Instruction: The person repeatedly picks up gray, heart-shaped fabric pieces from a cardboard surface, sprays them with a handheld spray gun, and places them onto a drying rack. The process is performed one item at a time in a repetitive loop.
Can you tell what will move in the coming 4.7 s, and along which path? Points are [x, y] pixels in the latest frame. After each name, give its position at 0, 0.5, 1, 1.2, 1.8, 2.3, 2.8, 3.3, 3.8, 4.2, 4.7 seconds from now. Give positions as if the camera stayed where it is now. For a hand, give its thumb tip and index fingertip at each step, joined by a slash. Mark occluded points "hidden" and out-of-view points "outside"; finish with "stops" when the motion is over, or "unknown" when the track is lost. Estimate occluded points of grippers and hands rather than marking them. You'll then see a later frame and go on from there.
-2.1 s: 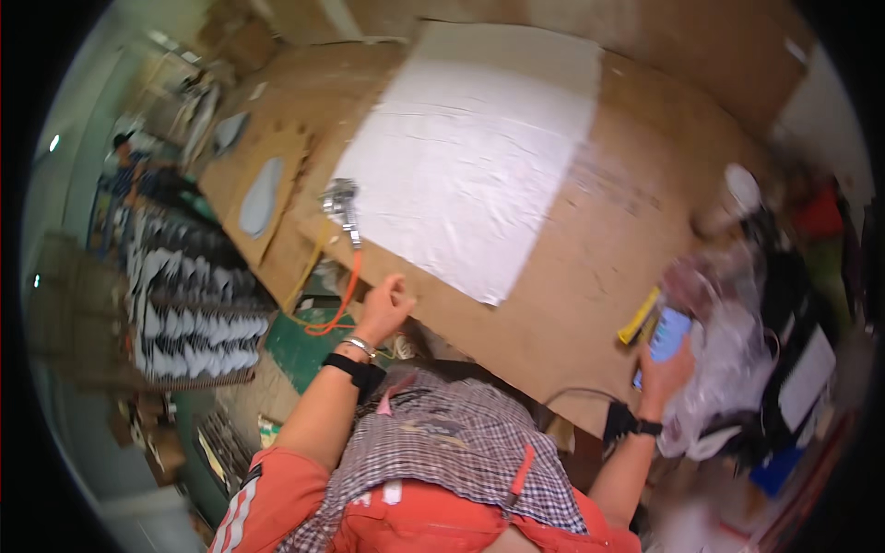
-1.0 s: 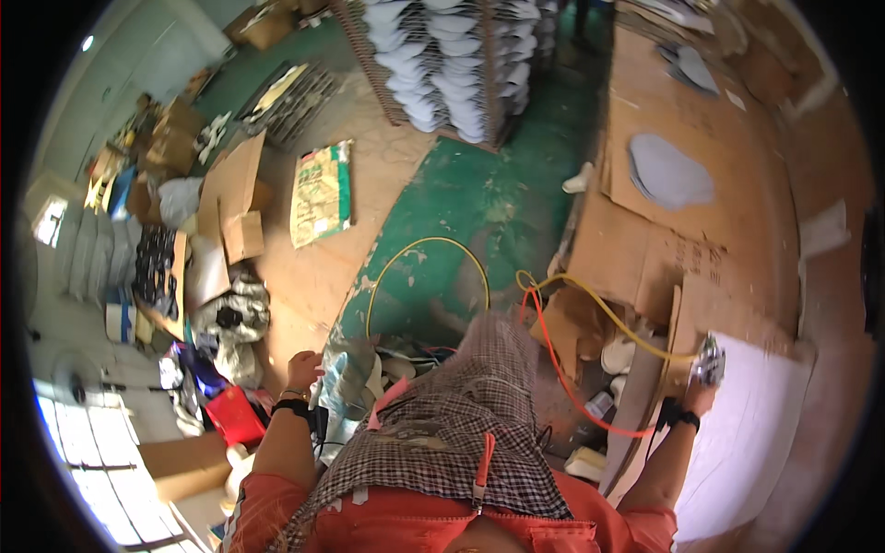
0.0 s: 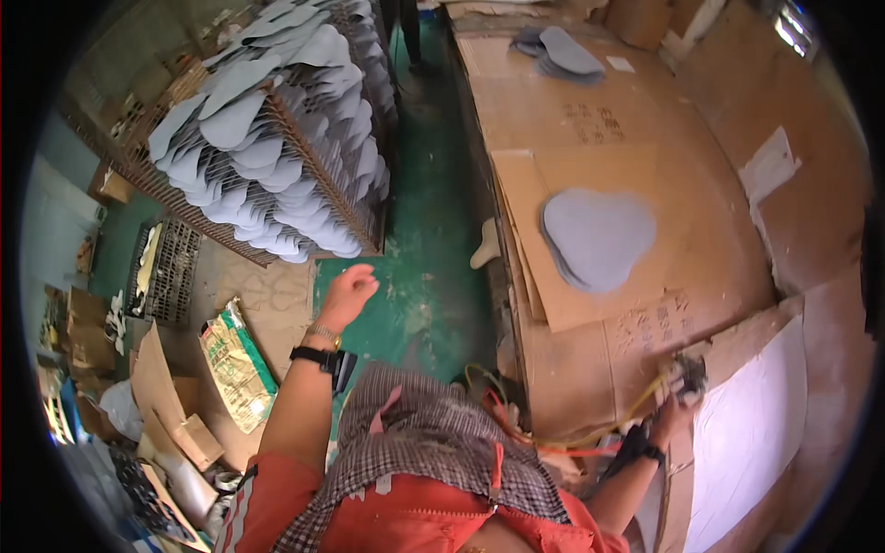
metal spray gun with hoses: [687, 377] [631, 331] [565, 262] [558, 263] [537, 288] [574, 217] [513, 220] [541, 276] [594, 305] [598, 346] [617, 375]
left hand: [371, 286]/[367, 274] [344, 300]/[341, 303] [424, 177]/[426, 178] [429, 202]/[430, 204] [436, 209]/[435, 210] [432, 205]/[431, 207] [434, 210]/[433, 211] [485, 196]/[488, 194] [543, 215]/[552, 213] [543, 217]/[551, 208] [553, 216]/[558, 211]
right hand: [669, 397]/[698, 392] [606, 388]/[625, 364] [518, 340]/[588, 339] [517, 326]/[574, 354] [486, 342]/[548, 376] [542, 295]/[590, 325] [470, 285]/[539, 309] [501, 334]/[554, 367] [532, 358]/[589, 359] [542, 391]/[593, 382] [550, 416]/[603, 405]

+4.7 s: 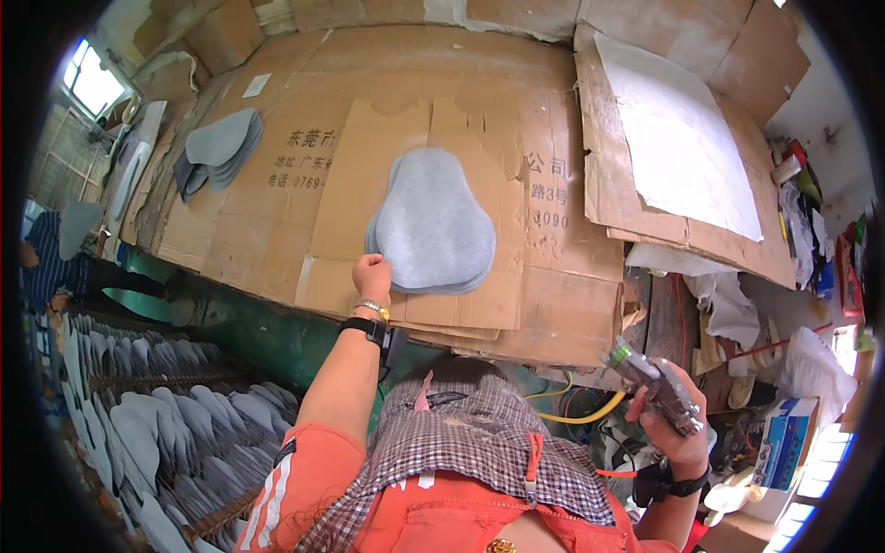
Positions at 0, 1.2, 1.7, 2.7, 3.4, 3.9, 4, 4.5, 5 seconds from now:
metal spray gun with hoses: [657, 386] [462, 319] [353, 365] [614, 416] [629, 451] [598, 426] [613, 419] [609, 440] [647, 404]
gray heart-shaped fabric piece: [434, 223] [108, 409] hidden hidden hidden hidden hidden hidden hidden
left hand: [387, 264]/[384, 255] [133, 331]/[113, 295] [91, 430]/[91, 444] [249, 320]/[245, 315] [288, 307]/[285, 297] [304, 312]/[303, 302] [312, 310]/[309, 301] [369, 279]/[371, 273] [380, 270]/[375, 258]
right hand: [639, 422]/[650, 367] [462, 341]/[440, 294] [362, 388]/[349, 370] [595, 446]/[612, 382] [600, 480]/[634, 416] [567, 457]/[598, 393] [582, 448]/[613, 385] [588, 473]/[604, 414] [625, 436]/[642, 381]

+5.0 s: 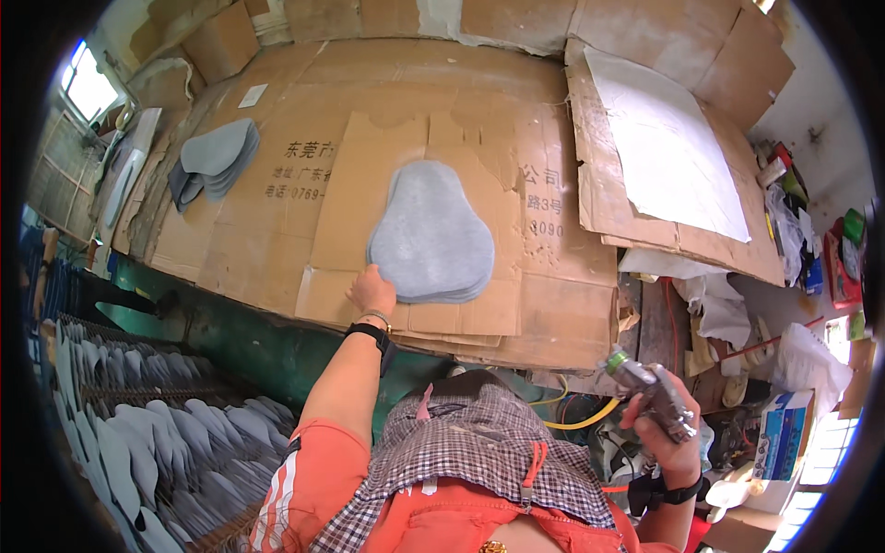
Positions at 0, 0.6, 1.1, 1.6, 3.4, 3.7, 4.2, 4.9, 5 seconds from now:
metal spray gun with hoses: [653, 393] [661, 392] [668, 357] [653, 396] [616, 461] [611, 498] [655, 449] [658, 383] [655, 375]
gray heart-shaped fabric piece: [431, 232] [432, 233] [433, 229] [271, 256] [233, 341] [244, 349] [234, 368] [230, 433] [219, 469]
left hand: [380, 281]/[375, 269] [387, 270]/[380, 261] [399, 264]/[392, 249] [233, 262]/[221, 240] [222, 322]/[210, 299] [225, 330]/[213, 304] [211, 351]/[196, 330] [196, 404]/[174, 382] [195, 427]/[168, 403]
right hand: [635, 424]/[647, 372] [647, 423]/[654, 373] [657, 389]/[662, 338] [639, 431]/[648, 371] [588, 500]/[615, 434] [592, 524]/[621, 465] [636, 477]/[657, 421] [652, 416]/[645, 362] [651, 404]/[644, 351]

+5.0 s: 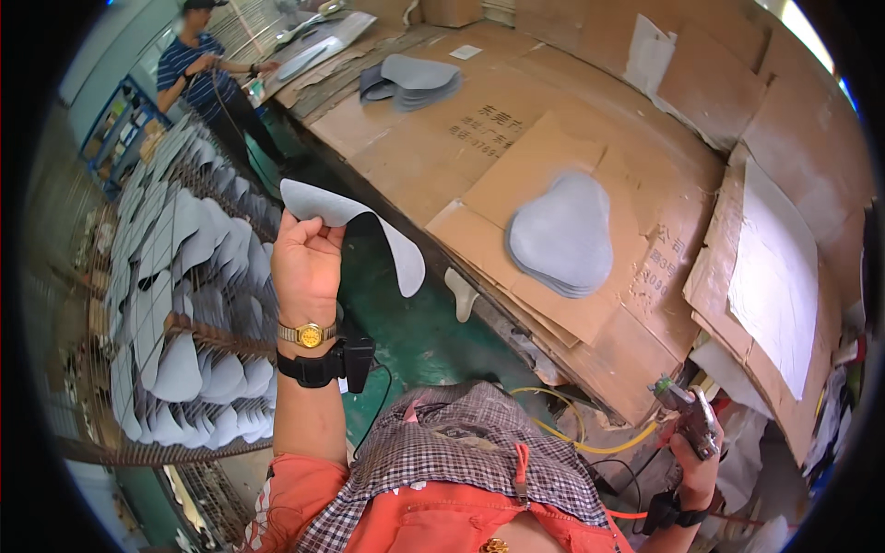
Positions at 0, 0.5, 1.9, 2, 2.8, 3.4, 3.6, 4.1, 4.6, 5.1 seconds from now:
metal spray gun with hoses: [689, 415] [596, 347] [412, 309] [406, 309] [586, 333] [659, 378] [644, 354] [516, 297] [458, 298] [642, 348]
gray heart-shaped fabric piece: [359, 221] [180, 224] [59, 359] [53, 360] hidden hidden hidden [105, 382] [105, 382] hidden
gray heart-shaped fabric piece: [560, 234] [560, 234] [560, 234] [560, 234] [560, 234] [567, 229] [550, 201] [145, 209] [142, 324] hidden
left hand: [315, 220]/[308, 189] [119, 250]/[111, 223] unknown
right hand: [674, 437]/[689, 392] [577, 365]/[584, 324] [409, 337]/[408, 317] [405, 337]/[403, 317] [570, 360]/[577, 321] [639, 393]/[657, 363] [624, 373]/[638, 340] [509, 320]/[505, 292] [459, 324]/[446, 288] [621, 367]/[640, 328]

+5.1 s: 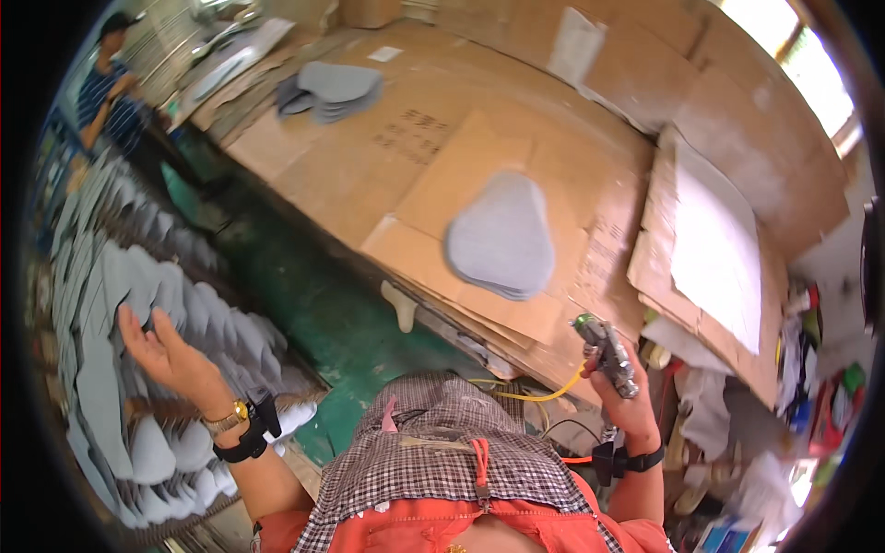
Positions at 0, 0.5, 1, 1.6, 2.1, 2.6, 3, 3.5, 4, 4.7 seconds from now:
metal spray gun with hoses: [607, 354] [645, 435] [632, 436] [622, 409] [641, 409] [658, 383] [656, 405] [657, 393] [662, 364] [507, 300]
left hand: [157, 314]/[132, 309] [331, 243]/[298, 209] [321, 261]/[302, 232] [356, 277]/[352, 260] [414, 266]/[415, 259] [444, 257]/[442, 247] [450, 252]/[451, 246] [460, 259]/[457, 243] [488, 227]/[486, 203] unknown
right hand: [590, 375]/[601, 335] [625, 451]/[642, 411] [608, 449]/[633, 415] [598, 425]/[615, 401] [618, 431]/[636, 394] [635, 409]/[652, 367] [642, 422]/[655, 383] [646, 412]/[657, 376] [643, 385]/[649, 355] [507, 325]/[497, 301]

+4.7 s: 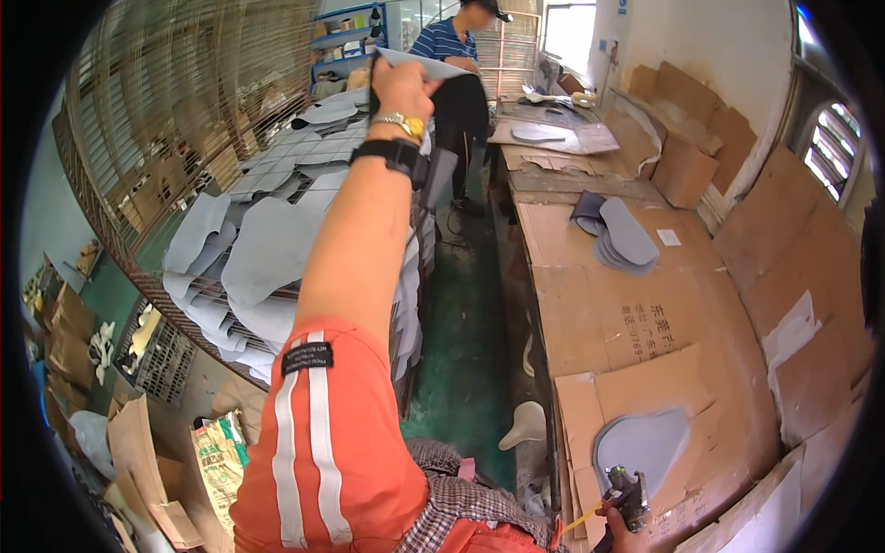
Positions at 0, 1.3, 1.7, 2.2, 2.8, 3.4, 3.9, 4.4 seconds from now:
metal spray gun with hoses: [625, 495] outside outside outside outside outside outside outside
gray heart-shaped fabric piece: [643, 449] [643, 449] [643, 449] [643, 449] [643, 449] [644, 455] [642, 452] [662, 455]
left hand: [420, 74]/[410, 60] [565, 356]/[558, 342] [560, 373]/[555, 360] [553, 383]/[553, 373] [569, 426]/[573, 418] [591, 432]/[596, 424] [594, 431]/[596, 427] [639, 434]/[647, 427]
right hand: [611, 509]/[618, 490] outside outside outside outside outside outside outside

